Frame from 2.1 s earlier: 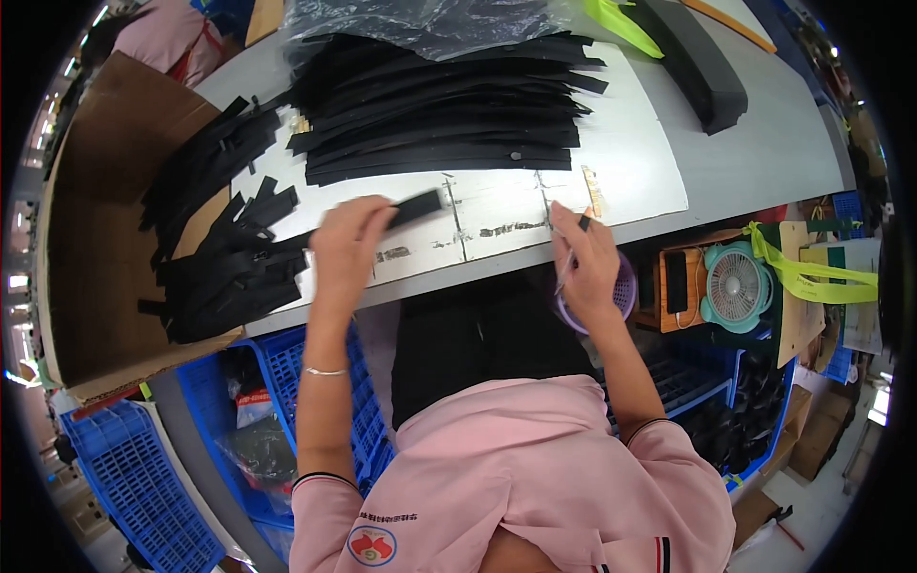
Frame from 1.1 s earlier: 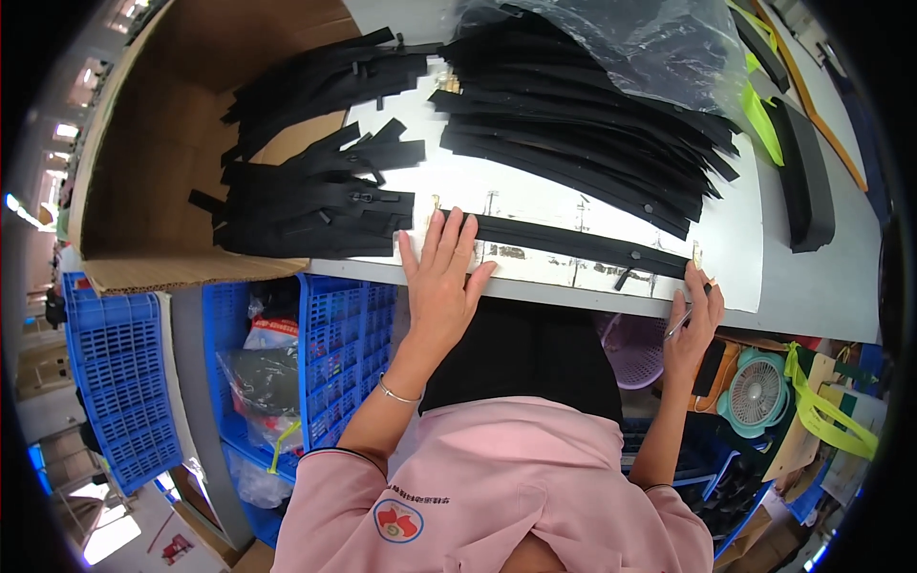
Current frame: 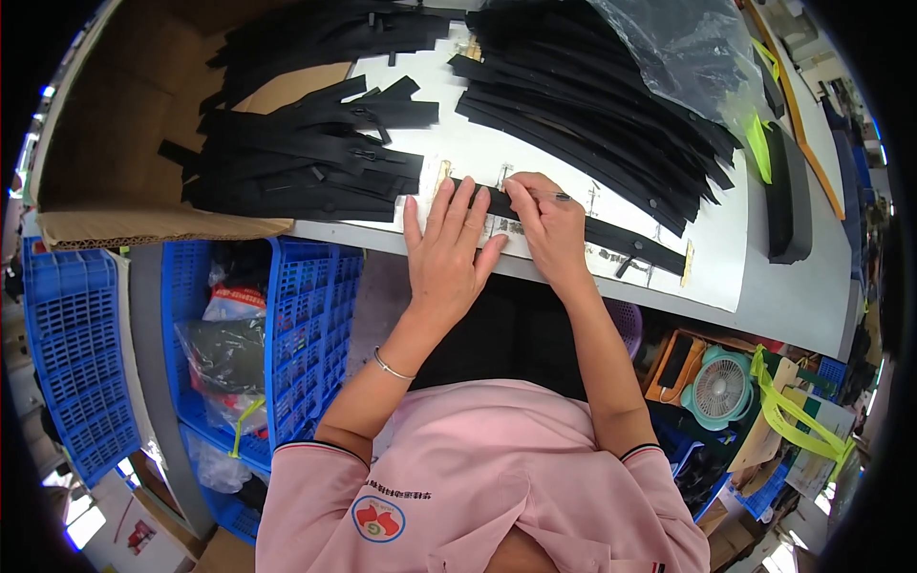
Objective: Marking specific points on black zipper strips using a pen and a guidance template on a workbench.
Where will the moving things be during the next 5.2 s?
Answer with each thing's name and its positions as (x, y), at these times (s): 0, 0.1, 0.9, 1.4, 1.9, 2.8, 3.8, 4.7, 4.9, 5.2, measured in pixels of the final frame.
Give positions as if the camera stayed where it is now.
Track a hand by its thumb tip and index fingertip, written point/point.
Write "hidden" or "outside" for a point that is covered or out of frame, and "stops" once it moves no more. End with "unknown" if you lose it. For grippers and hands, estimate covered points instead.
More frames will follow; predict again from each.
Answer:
pen with black grip: (545, 196) (548, 198) (625, 221) (618, 220) (613, 225) (678, 244) (679, 257) (675, 261) (677, 258) (650, 220)
stack of black zipper strips: (595, 115) (595, 115) (595, 115) (595, 115) (595, 115) (595, 115) (595, 115) (606, 77) (604, 77) (618, 94)
clear plastic bag of dark material: (671, 46) (671, 46) (671, 46) (671, 46) (671, 46) (671, 46) (671, 46) (668, 16) (678, 15) (708, 16)
left hand: (499, 239)/(482, 195) (498, 239)/(481, 195) (487, 235)/(477, 192) (560, 264)/(564, 217) (561, 265)/(565, 223) (626, 258)/(631, 240) (627, 242)/(646, 199) (652, 88)/(655, 27) (652, 109)/(655, 36) (681, 70)/(643, 19)
right hand: (510, 188)/(508, 186) (513, 186)/(510, 186) (599, 204)/(586, 210) (600, 205)/(590, 210) (591, 213)/(585, 225) (665, 229)/(650, 236) (661, 242)/(649, 249) (659, 241)/(647, 247) (661, 240)/(653, 237) (623, 226)/(643, 205)

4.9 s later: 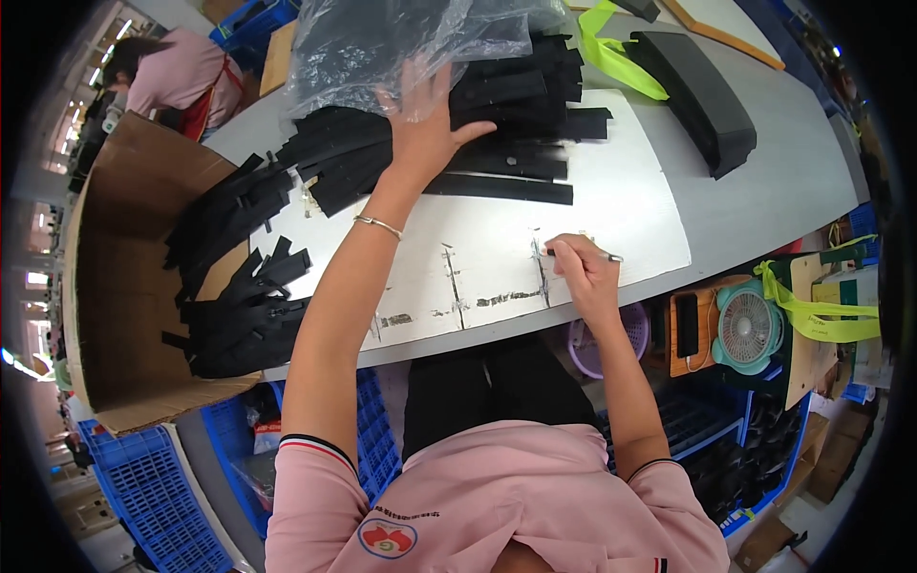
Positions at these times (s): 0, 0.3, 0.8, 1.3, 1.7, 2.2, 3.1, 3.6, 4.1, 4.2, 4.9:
pen with black grip: (585, 255) (527, 241) hidden hidden hidden hidden (573, 294) (576, 328) (538, 330) (538, 325) (591, 309)
black zipper strip: hidden hidden hidden hidden hidden hidden hidden (240, 281) (401, 290) (425, 291) (463, 280)
stack of black zipper strips: (437, 126) (445, 140) (443, 132) (433, 122) (436, 138) (407, 129) (439, 132) stops
clear plastic bag of dark material: (408, 43) (412, 24) outside (342, 17) (336, 23) (325, 53) (417, 84) stops
left hand: (491, 125)/(445, 59) (459, 85)/(419, 55) (462, 57)/(490, 51) (464, 50)/(491, 42) (483, 58)/(518, 64) (576, 153)/(559, 159) (287, 258)/(286, 253) (276, 266)/(271, 255) (498, 271)/(500, 261) (516, 272)/(520, 260) (440, 322)/(426, 290)
right hand: (557, 248)/(549, 250) (506, 260)/(507, 233) (458, 125)/(442, 91) (438, 30)/outside (430, 47)/(404, 9) (457, 114)/(401, 70) (551, 301)/(547, 268) (562, 323)/(561, 298) (520, 331)/(523, 303) (519, 325)/(525, 292) (575, 298)/(578, 271)

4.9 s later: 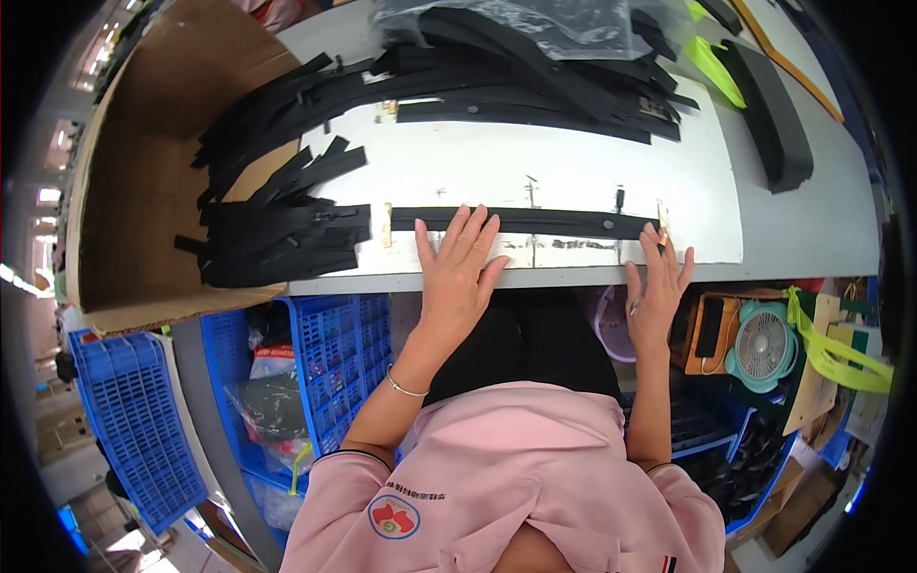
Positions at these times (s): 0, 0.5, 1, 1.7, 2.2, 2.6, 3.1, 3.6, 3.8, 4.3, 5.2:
pen with black grip: (646, 278) (655, 268) (490, 209) (481, 216) (491, 221) (575, 205) (568, 209) (558, 215) (604, 222) (658, 209) (642, 213)
right hand: (631, 265)/(643, 237) (641, 260)/(647, 232) (464, 207)/(458, 208) (450, 218)/(451, 221) (462, 225)/(463, 232) (547, 199)/(545, 210) (542, 201)/(540, 213) (534, 213)/(541, 230) (576, 212)/(565, 226) (639, 196)/(625, 213) (624, 201)/(616, 212)

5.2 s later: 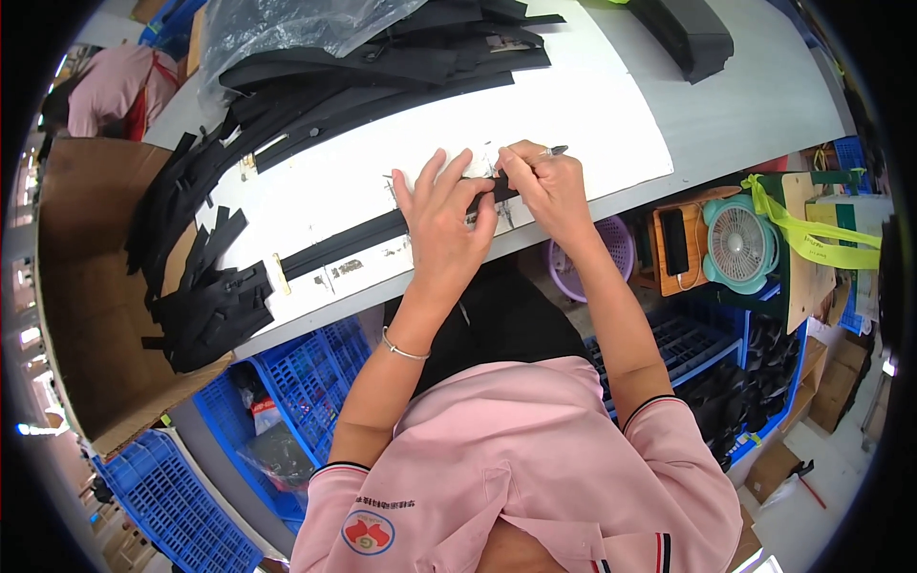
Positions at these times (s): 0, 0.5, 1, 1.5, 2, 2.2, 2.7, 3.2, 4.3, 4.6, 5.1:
pen with black grip: (532, 160) (534, 165) (530, 168) (564, 160) (558, 157) (556, 158) (548, 158) (552, 158) (546, 217) (566, 212) (523, 208)
black zipper strip: (411, 218) (411, 218) (411, 216) (393, 155) (403, 158) stops
black zipper strip: hidden hidden hidden hidden hidden hidden (206, 306) (278, 280) (407, 207) (411, 211) (410, 215)
left hand: (487, 200)/(487, 192) (485, 199)/(487, 188) (485, 202)/(483, 182) (448, 176)/(438, 139) (242, 302)/(242, 275) (235, 278)/(234, 273) (232, 286)/(229, 270) (336, 213)/(337, 207) (416, 238)/(410, 205) (374, 270)/(345, 238) (359, 277)/(327, 250)
right hand: (504, 157)/(504, 170) (504, 163)/(505, 175) (508, 167)/(507, 179) (534, 146)/(521, 160) (527, 146)/(516, 160) (523, 146)/(514, 158) (517, 147)/(508, 158) (520, 145)/(512, 150) (526, 207)/(518, 178) (545, 195)/(533, 173) (485, 196)/(473, 177)

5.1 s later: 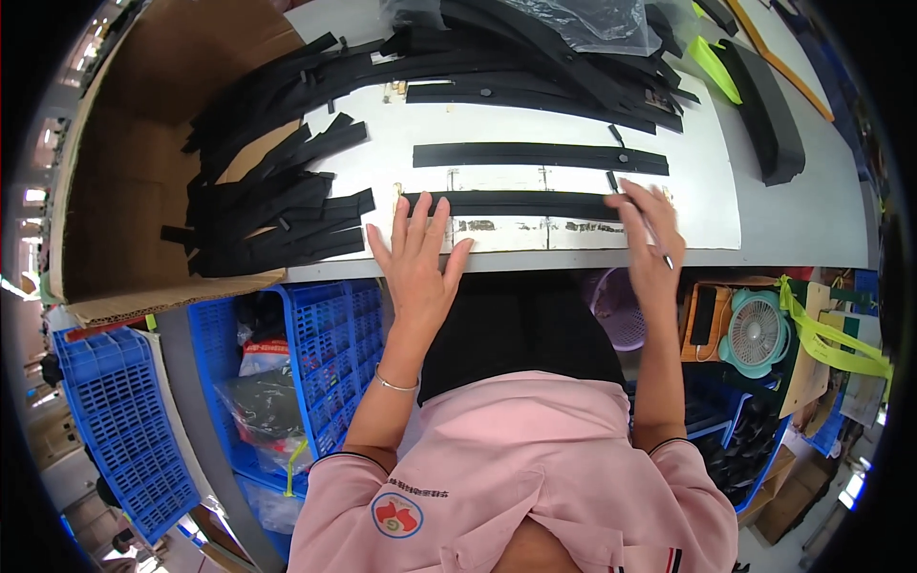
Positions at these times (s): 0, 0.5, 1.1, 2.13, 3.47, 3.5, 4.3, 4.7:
pen with black grip: (648, 232) (494, 185) (491, 190) (585, 186) (665, 192) (665, 192) (656, 195) (656, 195)
left hand: (463, 242)/(444, 204) (471, 244)/(447, 209) (472, 243)/(445, 208) (474, 244)/(449, 204) (532, 243)/(531, 213) (534, 242)/(532, 213) (611, 223)/(615, 201) (609, 221)/(618, 201)
right hand: (622, 211)/(615, 193) (462, 189)/(463, 190) (461, 193)/(464, 195) (557, 179)/(554, 188) (643, 178)/(631, 189) stops

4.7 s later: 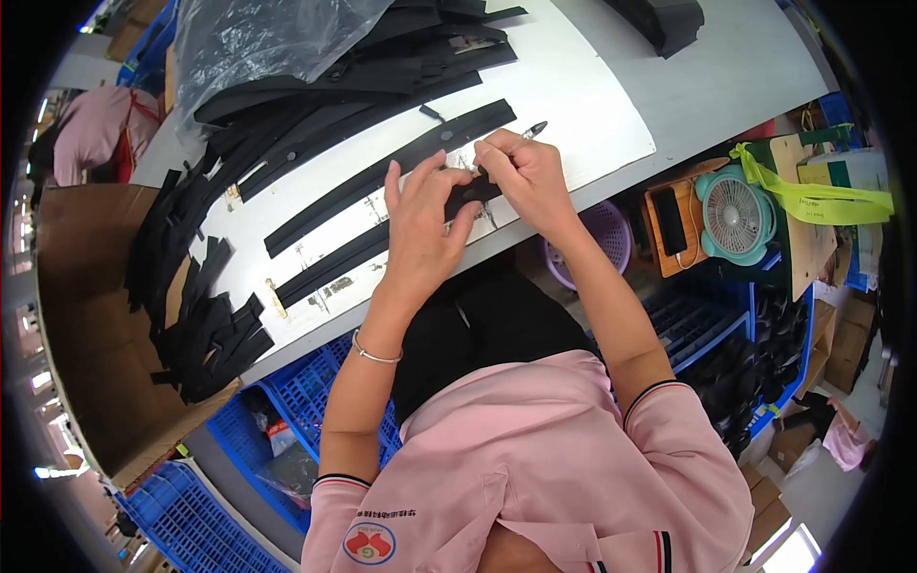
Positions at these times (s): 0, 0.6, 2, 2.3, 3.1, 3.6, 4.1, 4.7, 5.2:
pen with black grip: (513, 149) (505, 151) (496, 162) (537, 161) (549, 138) (536, 135) (469, 260) (548, 214) (527, 149)
black zipper strip: (403, 229) (403, 229) (403, 229) (396, 231) (367, 175) stops
black zipper strip: hidden hidden hidden hidden hidden (214, 330) (312, 266) (393, 229) (395, 228)
left hand: (472, 206)/(468, 182) (463, 204)/(462, 190) (465, 203)/(462, 187) (459, 221)/(453, 187) (280, 309)/(275, 276) (257, 288)/(254, 278) (440, 233)/(420, 194) (455, 257)/(430, 211) unknown
right hand: (480, 148)/(479, 162) (472, 155)/(478, 167) (474, 175)/(482, 182) (504, 162)/(503, 177) (511, 129)/(498, 129) (497, 126)/(486, 125) (454, 231)/(439, 210) (536, 191)/(524, 170) (485, 157)/(480, 154)

